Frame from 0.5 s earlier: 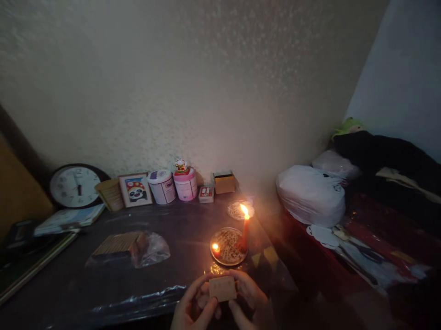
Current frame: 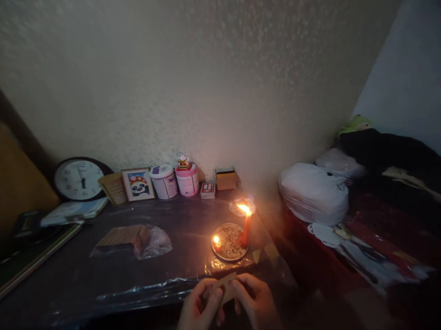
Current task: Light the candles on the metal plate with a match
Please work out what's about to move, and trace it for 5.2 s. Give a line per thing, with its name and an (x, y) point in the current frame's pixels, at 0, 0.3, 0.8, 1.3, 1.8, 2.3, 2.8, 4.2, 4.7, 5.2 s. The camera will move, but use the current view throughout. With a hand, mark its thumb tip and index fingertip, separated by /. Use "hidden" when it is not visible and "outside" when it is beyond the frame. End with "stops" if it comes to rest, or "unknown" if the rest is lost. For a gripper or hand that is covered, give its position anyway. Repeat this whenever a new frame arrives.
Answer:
small brown matchbox: (227, 288) (228, 286) (229, 288) (229, 288) (227, 291) (230, 284) (232, 281) (227, 302) (227, 304) (227, 306)
left hand: (221, 288)/(225, 295) (226, 299)/(221, 280) (226, 302)/(222, 284) (226, 303)/(223, 285) (227, 302)/(222, 287) (226, 300)/(222, 280) (224, 299)/(221, 277) (239, 312)/(239, 298) (239, 315)/(239, 305) (241, 315)/(239, 308)
right hand: (231, 279)/(231, 296) (233, 274)/(235, 284) (230, 280)/(237, 290) (230, 280)/(234, 288) (231, 282)/(231, 293) (234, 275)/(235, 286) (238, 270)/(242, 275) (232, 304)/(221, 309) (232, 305)/(221, 308) (232, 305)/(226, 315)

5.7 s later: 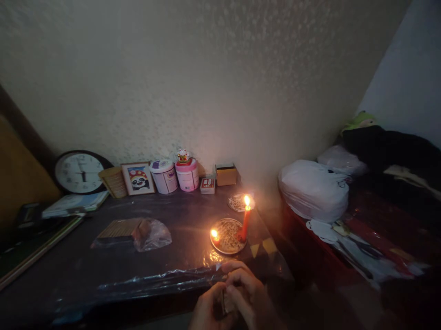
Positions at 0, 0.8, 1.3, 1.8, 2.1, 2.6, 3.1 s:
small brown matchbox: (227, 299) (236, 293) (240, 301) (237, 305) (224, 289) (212, 281) (216, 285)
wooden matchstick: hidden (247, 261) (239, 269) (235, 269) (237, 270) (229, 305) (225, 311)
left hand: (238, 314)/(239, 298) (234, 308)/(232, 287) (240, 312)/(232, 284) (237, 299)/(238, 279) (224, 281)/(217, 274) (212, 272)/(215, 266) (213, 274)/(219, 268)
right hand: (229, 287)/(228, 293) (251, 254)/(250, 253) (242, 259)/(241, 264) (237, 260)/(236, 265) (241, 262)/(240, 261) (224, 286)/(219, 270) (220, 295)/(213, 289)

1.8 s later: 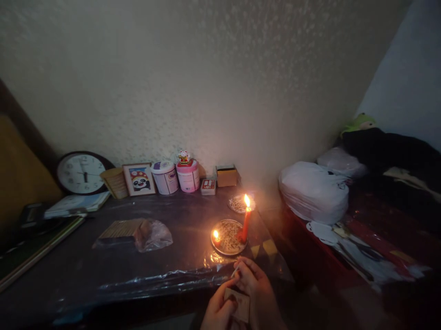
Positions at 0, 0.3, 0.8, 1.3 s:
small brown matchbox: (238, 305) (225, 289) (213, 281) (218, 285)
wooden matchstick: (236, 270) (238, 271) (230, 305) (226, 311)
left hand: (238, 300)/(238, 280) (225, 281)/(218, 275) (213, 272)/(216, 267) (214, 274)/(220, 269)
right hand: (238, 261)/(237, 265) (242, 262)/(241, 262) (226, 286)/(220, 271) (221, 295)/(214, 289)

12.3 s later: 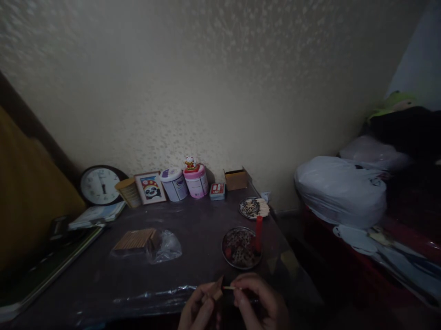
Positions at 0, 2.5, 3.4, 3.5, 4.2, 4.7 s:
small brown matchbox: hidden (173, 273) (155, 272) stops
wooden matchstick: (229, 288) (230, 269) (239, 269) stops
right hand: (238, 290)/(233, 291) (239, 267)/(233, 274) (244, 265)/(241, 266) (243, 265)/(241, 267) (245, 260)/(243, 270) (242, 264)/(242, 270)

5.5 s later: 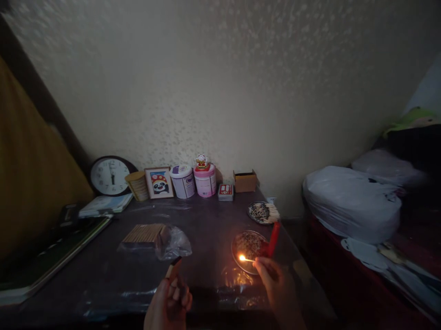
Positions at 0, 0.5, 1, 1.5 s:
wooden matchstick: (249, 260) (248, 252) (245, 251) (244, 252)
right hand: (256, 260)/(254, 262) (256, 253)/(253, 254) (252, 252)/(250, 254) (249, 253)/(248, 255)

